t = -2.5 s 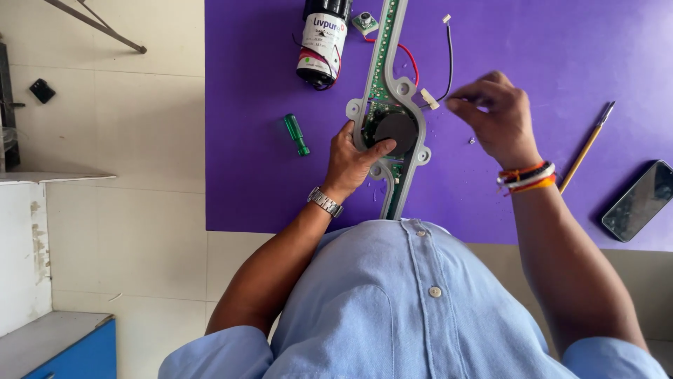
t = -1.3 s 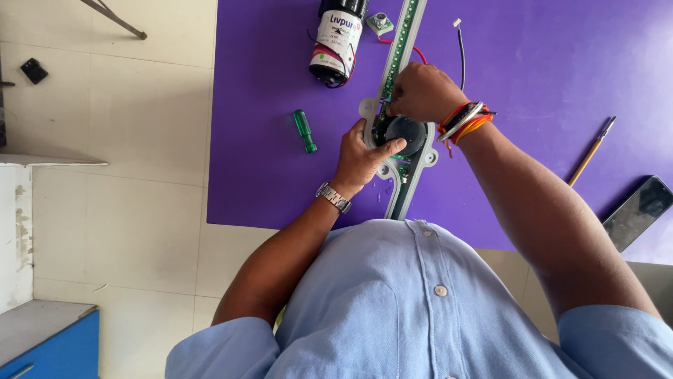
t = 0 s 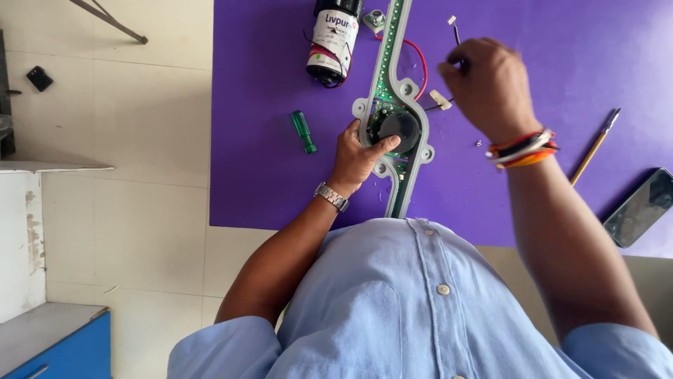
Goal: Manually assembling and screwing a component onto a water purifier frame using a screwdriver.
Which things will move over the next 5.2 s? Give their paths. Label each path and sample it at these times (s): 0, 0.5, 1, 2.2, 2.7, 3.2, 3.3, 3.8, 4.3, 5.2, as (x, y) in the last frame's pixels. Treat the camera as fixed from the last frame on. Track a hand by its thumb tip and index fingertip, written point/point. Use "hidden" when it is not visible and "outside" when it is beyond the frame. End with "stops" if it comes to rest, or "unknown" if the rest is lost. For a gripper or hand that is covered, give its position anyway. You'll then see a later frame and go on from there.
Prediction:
grey plastic frame with green circuit board and black dial: (395, 124) (395, 122) (395, 124) (403, 124) (395, 121) (401, 109) (403, 98) (398, 54) (396, 66) (403, 82)
green screwdriver handle: (303, 132) (298, 119) (293, 127) (462, 150) (408, 145) (476, 135) (517, 139) (496, 157) (474, 161) (458, 165)
yellow screwdriver shaft: (593, 151) (593, 151) (593, 151) (448, 103) (386, 111) (404, 120) (405, 109) (408, 59) (409, 74) (413, 93)
left hand: (397, 139)/(387, 127) (390, 142)/(375, 127) (393, 143)/(361, 128) (402, 140)/(391, 125) (388, 128)/(385, 128) (403, 110)/(390, 111) (401, 98)/(388, 100) (394, 44)/(377, 41) (392, 59)/(374, 57) (399, 74)/(380, 78)
right hand: (438, 68)/(448, 66) (301, 147)/(306, 127) (302, 137)/(298, 115) (449, 156)/(458, 152) (399, 154)/(412, 143) (458, 137)/(466, 132) (496, 135)/(495, 130) (494, 161)/(501, 146) (490, 158)/(480, 156) (457, 174)/(443, 168)

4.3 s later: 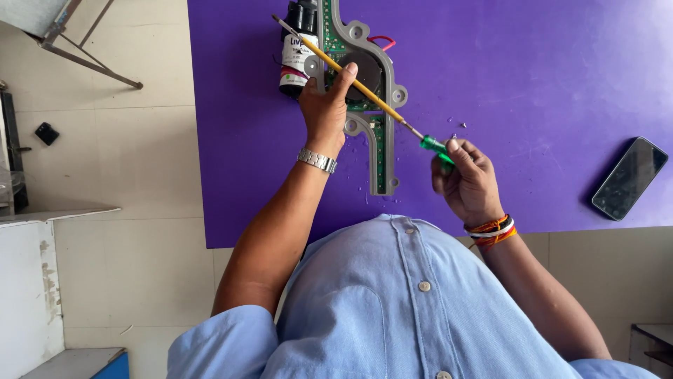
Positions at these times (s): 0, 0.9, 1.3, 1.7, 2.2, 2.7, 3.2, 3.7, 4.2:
grey plastic frame with green circuit board and black dial: (357, 74) (367, 87) (375, 95) (380, 99) (377, 118) (373, 130) stops
green screwdriver handle: (441, 152) (427, 158) (432, 165) (418, 161) (545, 173) (603, 158) (548, 56) (502, 66) (489, 65)
yellow screwdriver shaft: (349, 78) (358, 95) (359, 98) (364, 102) (467, 80) (466, 149) (414, 102) (373, 112) (364, 114)
left hand: (351, 68)/(338, 69) (361, 81)/(346, 87) (371, 88)/(359, 97) (377, 92)/(362, 102) (378, 116)/(361, 115) (375, 130)/(361, 131) (372, 133)/(359, 136) stops
right hand: (455, 147)/(446, 147) (427, 166)/(415, 163) (442, 156)/(417, 164) (423, 166)/(410, 167) (531, 171)/(540, 153) (577, 167)/(589, 145) (518, 89)/(551, 49) (468, 88)/(514, 48) (455, 83)/(503, 54)

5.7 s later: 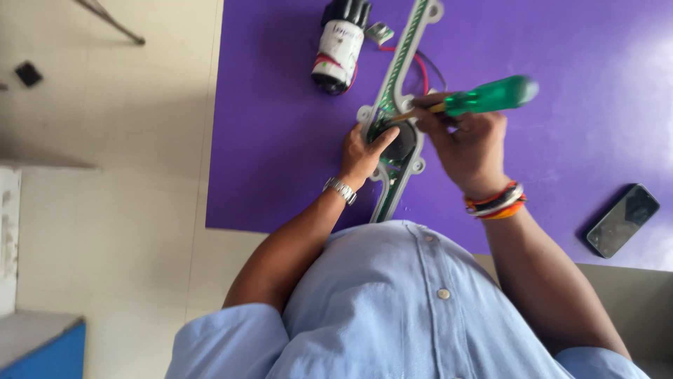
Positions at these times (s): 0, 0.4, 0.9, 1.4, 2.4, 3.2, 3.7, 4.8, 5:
green screwdriver handle: (490, 97) (477, 63) (487, 62) (489, 75) (512, 42) outside (559, 1) (557, 70) (525, 106)
yellow screwdriver shaft: (414, 114) (473, 96) (475, 105) (501, 106) (523, 126) (520, 96) (548, 72) outside (589, 143)
left hand: (396, 135)/(379, 134) (393, 133)/(380, 129) (395, 137)/(384, 133) (395, 139)/(380, 137) (399, 138)/(377, 129) (403, 134)/(391, 129) stops
right hand: (421, 108)/(421, 98) (414, 110)/(417, 91) (420, 110)/(426, 93) (415, 115)/(429, 104) (427, 95)/(442, 89) (419, 75)/(440, 79) (439, 81)/(442, 71) (529, 131)/(537, 133) (501, 159)/(511, 159)

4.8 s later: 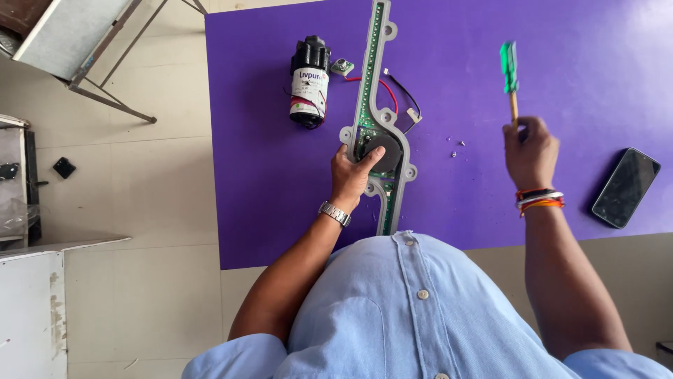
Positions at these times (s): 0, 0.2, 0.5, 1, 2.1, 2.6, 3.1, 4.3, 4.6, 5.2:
grey plastic frame with green circuit board and black dial: (379, 145) (379, 146) (378, 147) (371, 144) (380, 144) (380, 145) (378, 138) (377, 128) stops
green screwdriver handle: (509, 66) (494, 102) stops
yellow screwdriver shaft: (515, 121) (503, 145) (479, 168) stops
left hand: (383, 148)/(371, 144) (380, 148)/(368, 144) (379, 148)/(367, 144) (376, 161)/(368, 148) (381, 165)/(378, 155) (380, 165)/(377, 155) (385, 156)/(378, 143) (373, 133)/(374, 131) (373, 135)/(371, 130) (368, 135)/(369, 134)
right hand: (508, 124)/(517, 123) (492, 154)/(503, 152) (486, 153)/(492, 145) (454, 158)/(454, 150) (437, 181)/(437, 176) (436, 183)/(433, 179) (440, 177)/(437, 176) (402, 160)/(406, 153) (397, 164)/(403, 159) (389, 181)/(390, 171)

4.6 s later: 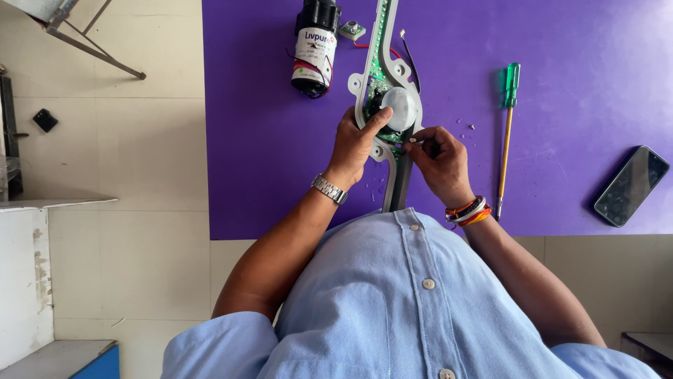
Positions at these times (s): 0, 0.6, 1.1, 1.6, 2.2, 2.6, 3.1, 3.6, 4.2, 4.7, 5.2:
grey plastic frame with green circuit board and black dial: (391, 105) (390, 109) (389, 108) (395, 105) (395, 101) (394, 101) (394, 103) (402, 94) (423, 90) (434, 95) (438, 96)
left hand: (388, 112)/(385, 108) (382, 112)/(382, 111) (386, 113)/(382, 114) (375, 107)/(383, 117) (387, 124)/(386, 111) (389, 131)/(386, 114) (389, 132)/(386, 113) (406, 123)/(386, 89) (438, 152)/(404, 80) (455, 162)/(424, 85) (457, 171)/(429, 95)
right hand: (409, 147)/(415, 141) (399, 163)/(400, 154) (403, 156)/(406, 150) (399, 137)/(410, 86) (407, 128)/(411, 85) (412, 132)/(424, 89) (403, 142)/(414, 92) (416, 128)/(425, 79) (431, 124)/(450, 70) (432, 131)/(456, 80) (438, 137)/(466, 84)

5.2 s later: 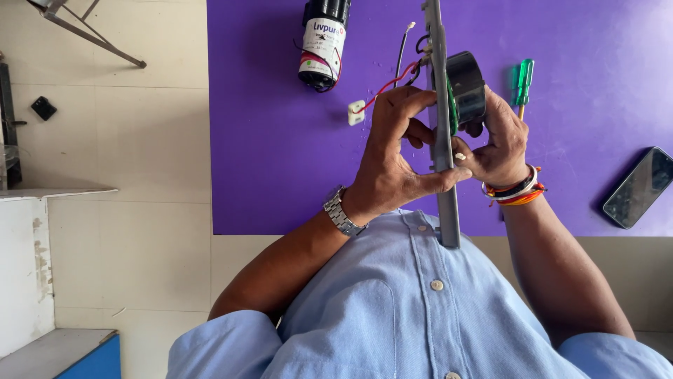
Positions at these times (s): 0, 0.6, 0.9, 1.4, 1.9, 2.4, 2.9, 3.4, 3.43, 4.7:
grey plastic frame with green circuit board and black dial: (446, 95) (438, 89) (427, 90) (421, 87) (393, 91) (386, 104) (391, 114) stops
green screwdriver handle: (523, 81) (523, 81) (523, 81) (523, 81) (523, 81) (523, 81) (523, 81) outside outside (577, 26)
yellow screwdriver shaft: (520, 114) (520, 114) (520, 114) (520, 114) (520, 114) (520, 114) (527, 157) (559, 72) (542, 71) (346, 89)
left hand: (464, 172)/(438, 94) (445, 166)/(413, 90) (430, 160)/(401, 96) (416, 119)/(394, 98) (389, 102)/(366, 85) (381, 118)/(372, 101) (386, 130)/(378, 115) (389, 132)/(380, 118) stops
right hand: (444, 135)/(474, 82) (450, 143)/(473, 67) (452, 145)/(470, 71) (446, 146)/(463, 78) (468, 118)/(471, 93) (484, 154)/(479, 152) (519, 134)/(535, 127) (577, 69)/(580, 58) (570, 65)/(575, 54) (431, 81)/(433, 70)

